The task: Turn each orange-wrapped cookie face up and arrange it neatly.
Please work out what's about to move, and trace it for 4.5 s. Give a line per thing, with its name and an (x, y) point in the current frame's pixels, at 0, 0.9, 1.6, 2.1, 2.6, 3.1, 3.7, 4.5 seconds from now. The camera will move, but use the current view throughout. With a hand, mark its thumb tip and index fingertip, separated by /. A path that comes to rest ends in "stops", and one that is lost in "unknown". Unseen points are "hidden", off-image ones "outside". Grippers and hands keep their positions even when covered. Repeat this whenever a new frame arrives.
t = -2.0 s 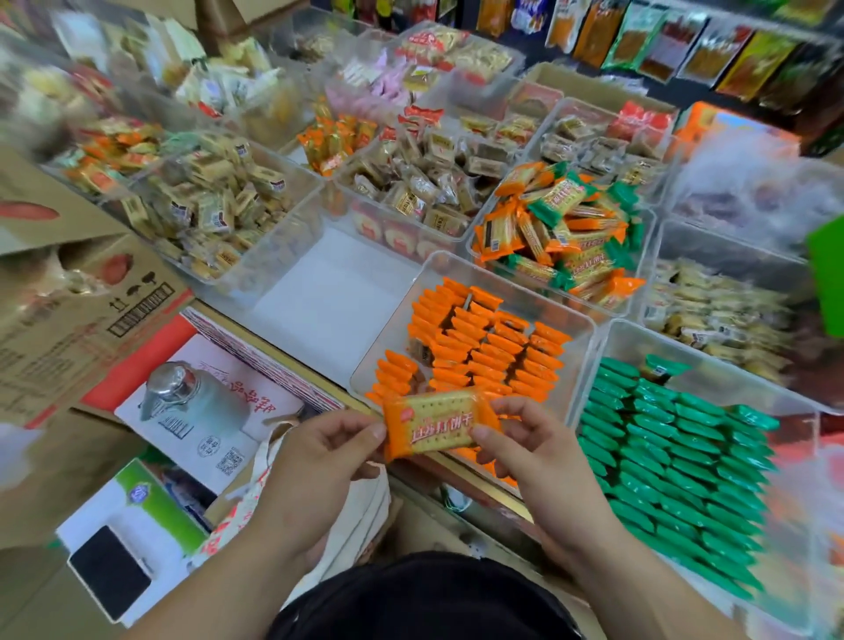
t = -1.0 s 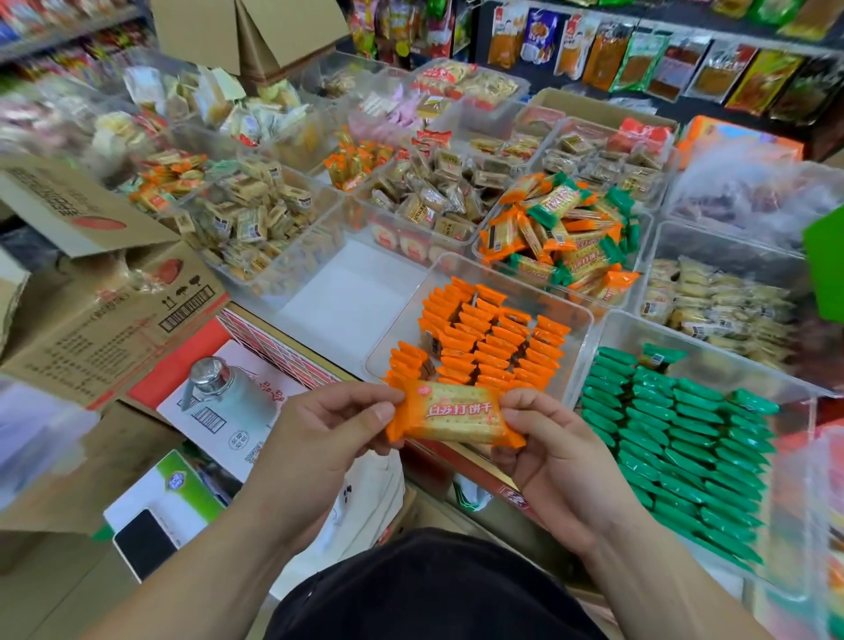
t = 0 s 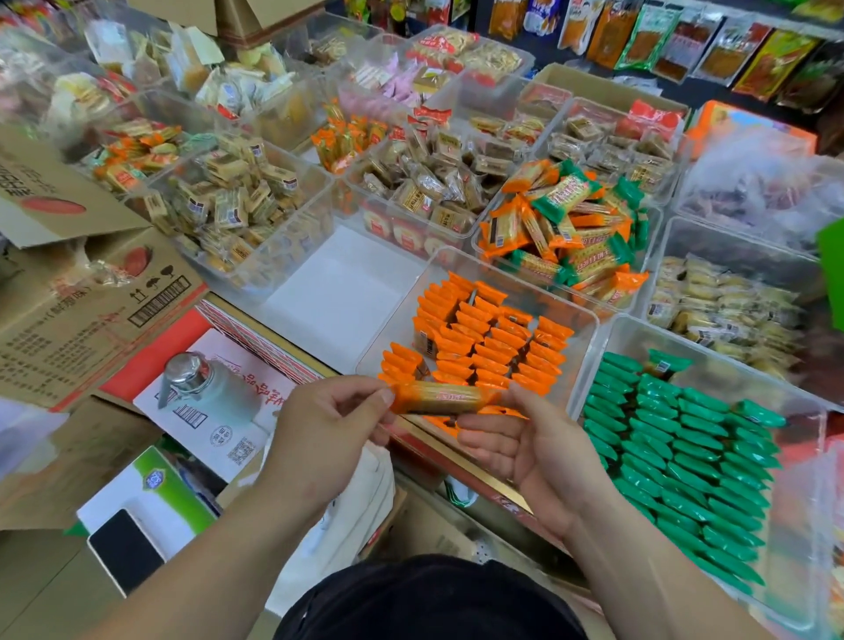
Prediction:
orange-wrapped cookie: (446, 397) (417, 338) hidden hidden hidden hidden hidden hidden
orange-wrapped cookie: hidden hidden (430, 330) (436, 313) (483, 342) (461, 417) (467, 420) (450, 403)
left hand: (382, 388)/(399, 391) (388, 379)/(367, 339) (424, 377)/(421, 325) (422, 378)/(416, 343) (420, 342)/(423, 343) (396, 419)/(415, 425) (410, 409)/(408, 384) (391, 392)/(395, 407)
right hand: (504, 387)/(480, 399) (427, 349)/(421, 335) (429, 336)/(435, 325) (445, 308)/(456, 311) (509, 340)/(523, 349) (521, 415)/(518, 425) (531, 435)/(534, 415) (510, 390)/(516, 411)

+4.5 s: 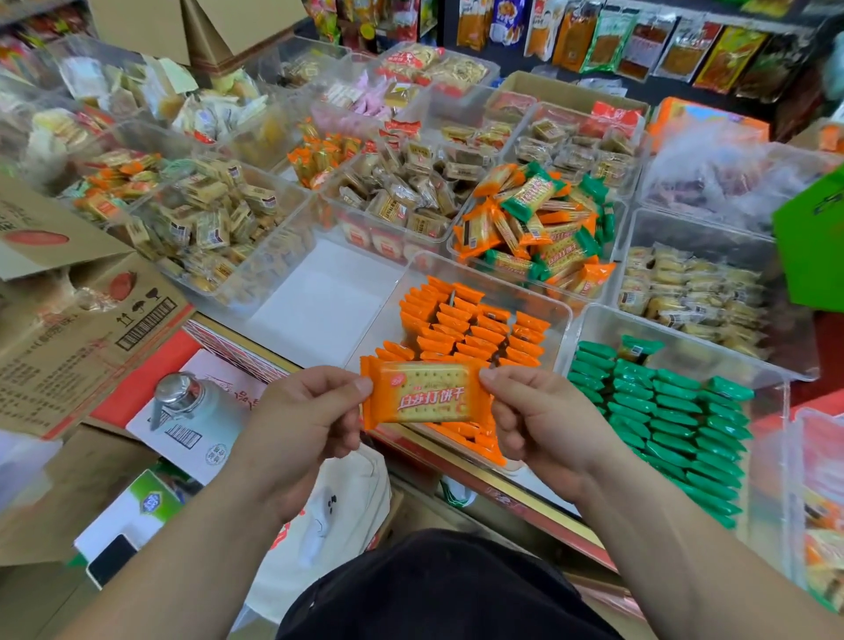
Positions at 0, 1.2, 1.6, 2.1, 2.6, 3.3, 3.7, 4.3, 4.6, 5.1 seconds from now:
orange-wrapped cookie: (426, 395) (407, 334) (396, 340) (403, 340) hidden hidden hidden hidden hidden hidden
orange-wrapped cookie: hidden hidden hidden (410, 323) (405, 316) (441, 391) (435, 422) (441, 438) (435, 434) (431, 418)
left hand: (367, 386)/(371, 399) (410, 390)/(391, 366) (412, 386)/(400, 348) (412, 387)/(403, 342) (410, 386)/(398, 355) (383, 393)/(394, 386) (357, 416)/(380, 419) (364, 437)/(389, 433) (369, 434)/(385, 415) (361, 427)/(375, 424)
right hand: (479, 376)/(485, 395) (402, 334)/(410, 332) (402, 333)/(400, 344) (409, 324)/(417, 317) (413, 332)/(416, 331) (481, 393)/(494, 396) (501, 418)/(498, 424) (516, 447)/(501, 436) (501, 446)/(480, 414) (484, 440)/(471, 432)

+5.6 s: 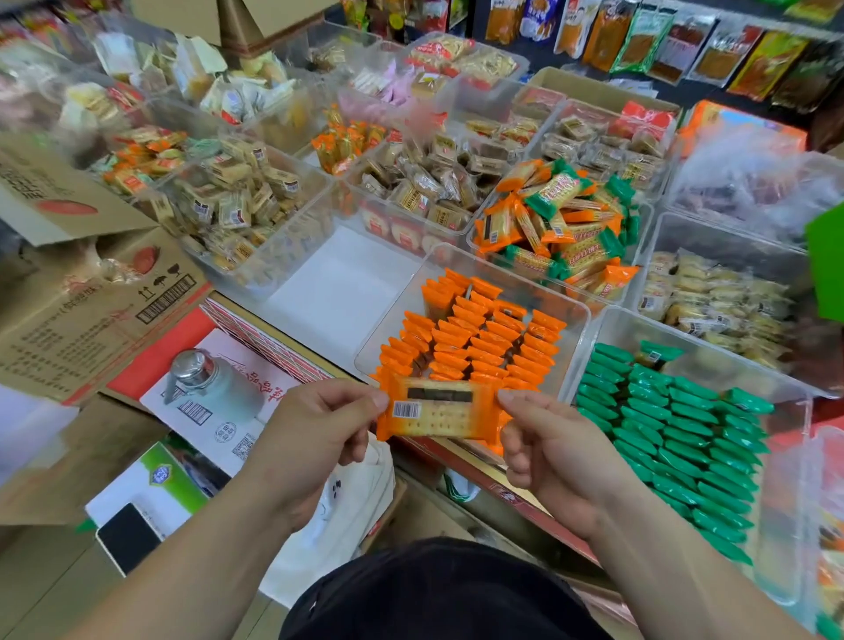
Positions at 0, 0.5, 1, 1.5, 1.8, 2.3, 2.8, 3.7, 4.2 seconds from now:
orange-wrapped cookie: (439, 409) (469, 323) (440, 287) (431, 293) (425, 298) (424, 296) (432, 303) hidden hidden
left hand: (380, 398)/(388, 412) (426, 344)/(428, 331) (425, 358)/(409, 337) (421, 353)/(413, 332) (422, 352)/(416, 330) (424, 351)/(416, 329) (425, 354)/(416, 329) (425, 348)/(416, 336) (425, 349)/(414, 346)
right hand: (494, 397)/(494, 409) (500, 321)/(501, 313) (457, 282)/(453, 272) (450, 292)/(442, 276) (442, 298)/(436, 280) (435, 287)/(429, 282) (442, 304)/(438, 297) (425, 315)/(430, 310) (431, 313)/(433, 313)

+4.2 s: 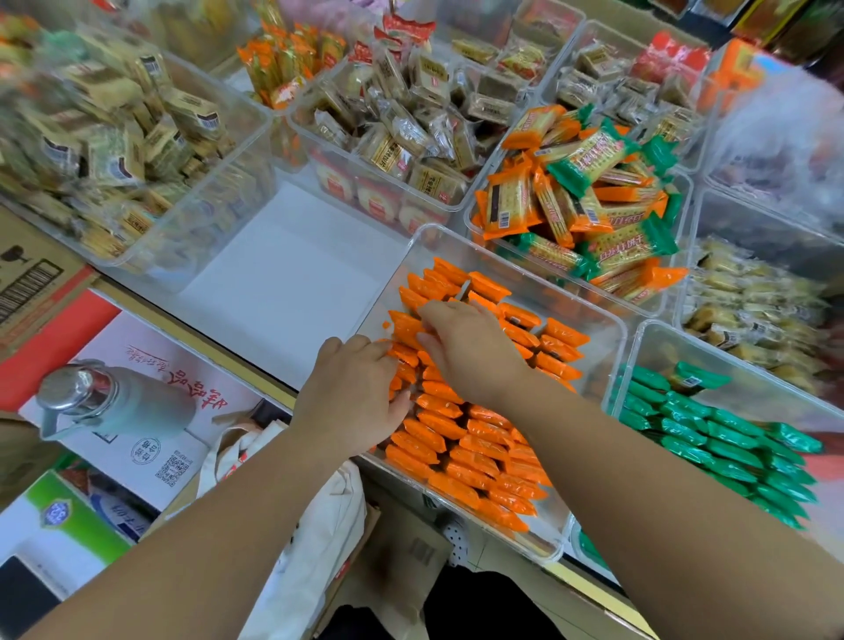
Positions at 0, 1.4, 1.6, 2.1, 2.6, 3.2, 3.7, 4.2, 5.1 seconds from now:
orange-wrapped cookie: (410, 325) outside outside outside outside (507, 445) (547, 333) (543, 334) (347, 399)
left hand: (413, 385)/(394, 371) outside/(405, 584) outside outside outside (429, 457)/(449, 443) (408, 335)/(414, 334) (408, 328)/(406, 330) (301, 402)/(319, 396)
right hand: (421, 333)/(423, 331) outside outside/(618, 624) outside outside (571, 431)/(553, 424) (581, 341)/(585, 332) (572, 340)/(582, 322) (425, 321)/(418, 332)

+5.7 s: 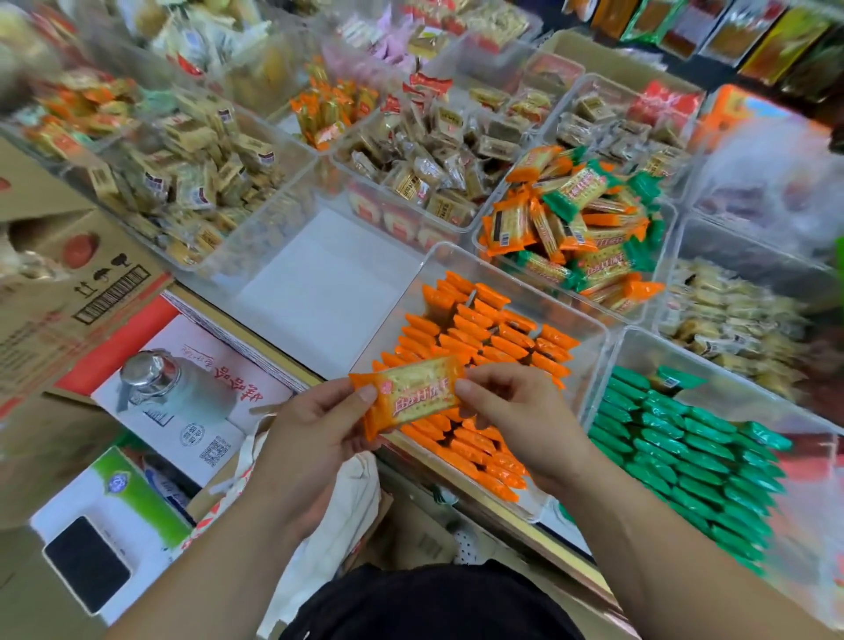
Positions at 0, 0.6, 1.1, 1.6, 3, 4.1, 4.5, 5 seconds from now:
orange-wrapped cookie: (410, 393) (445, 473) (481, 485) (484, 487) (490, 332) (445, 295) hidden hidden
left hand: (368, 389)/(384, 385) (380, 473)/(387, 456) (407, 475)/(409, 477) (397, 479)/(411, 463) (429, 365)/(430, 343) (415, 370)/(398, 332) stops
right hand: (460, 383)/(453, 389) (523, 474)/(513, 481) (556, 483)/(514, 457) (556, 474)/(561, 455) (518, 320)/(531, 302) (449, 301)/(452, 294) (447, 304)/(454, 302) (459, 329)/(469, 329)

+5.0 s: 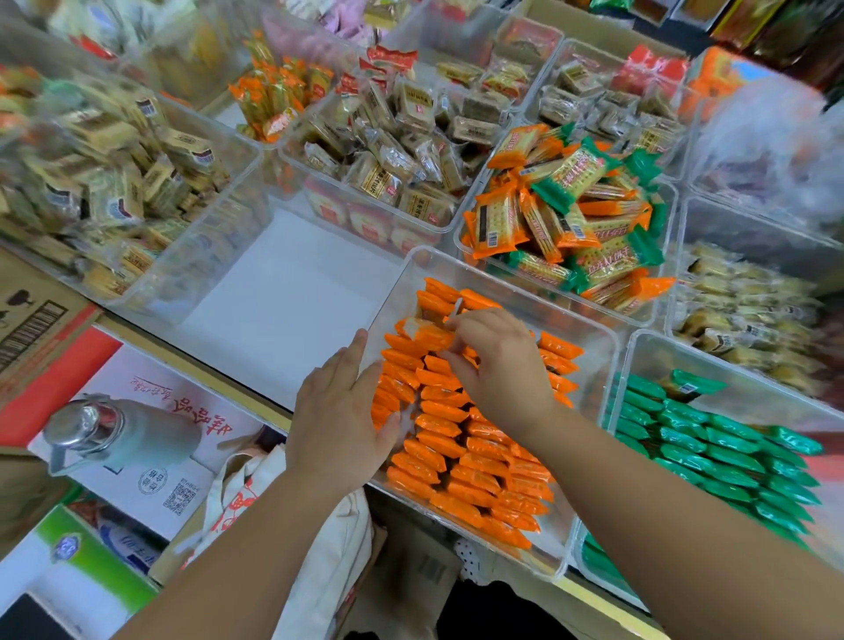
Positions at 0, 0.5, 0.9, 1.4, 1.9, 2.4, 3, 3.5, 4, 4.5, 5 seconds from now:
orange-wrapped cookie: (433, 335) (490, 478) outside outside outside outside (567, 638) (519, 442) (447, 297) (435, 303) hidden
left hand: (400, 408)/(381, 364) (410, 471)/(421, 454) outside/(462, 573) outside outside outside (455, 629)/(507, 629) (462, 458)/(465, 408) (397, 408)/(354, 344) stops
right hand: (448, 354)/(460, 355) (548, 510)/(576, 508) outside (679, 620)/(695, 624) outside outside (633, 633)/(675, 617) (572, 450)/(574, 417) (443, 300)/(451, 301) (425, 324)/(430, 333) (449, 304)/(448, 305)

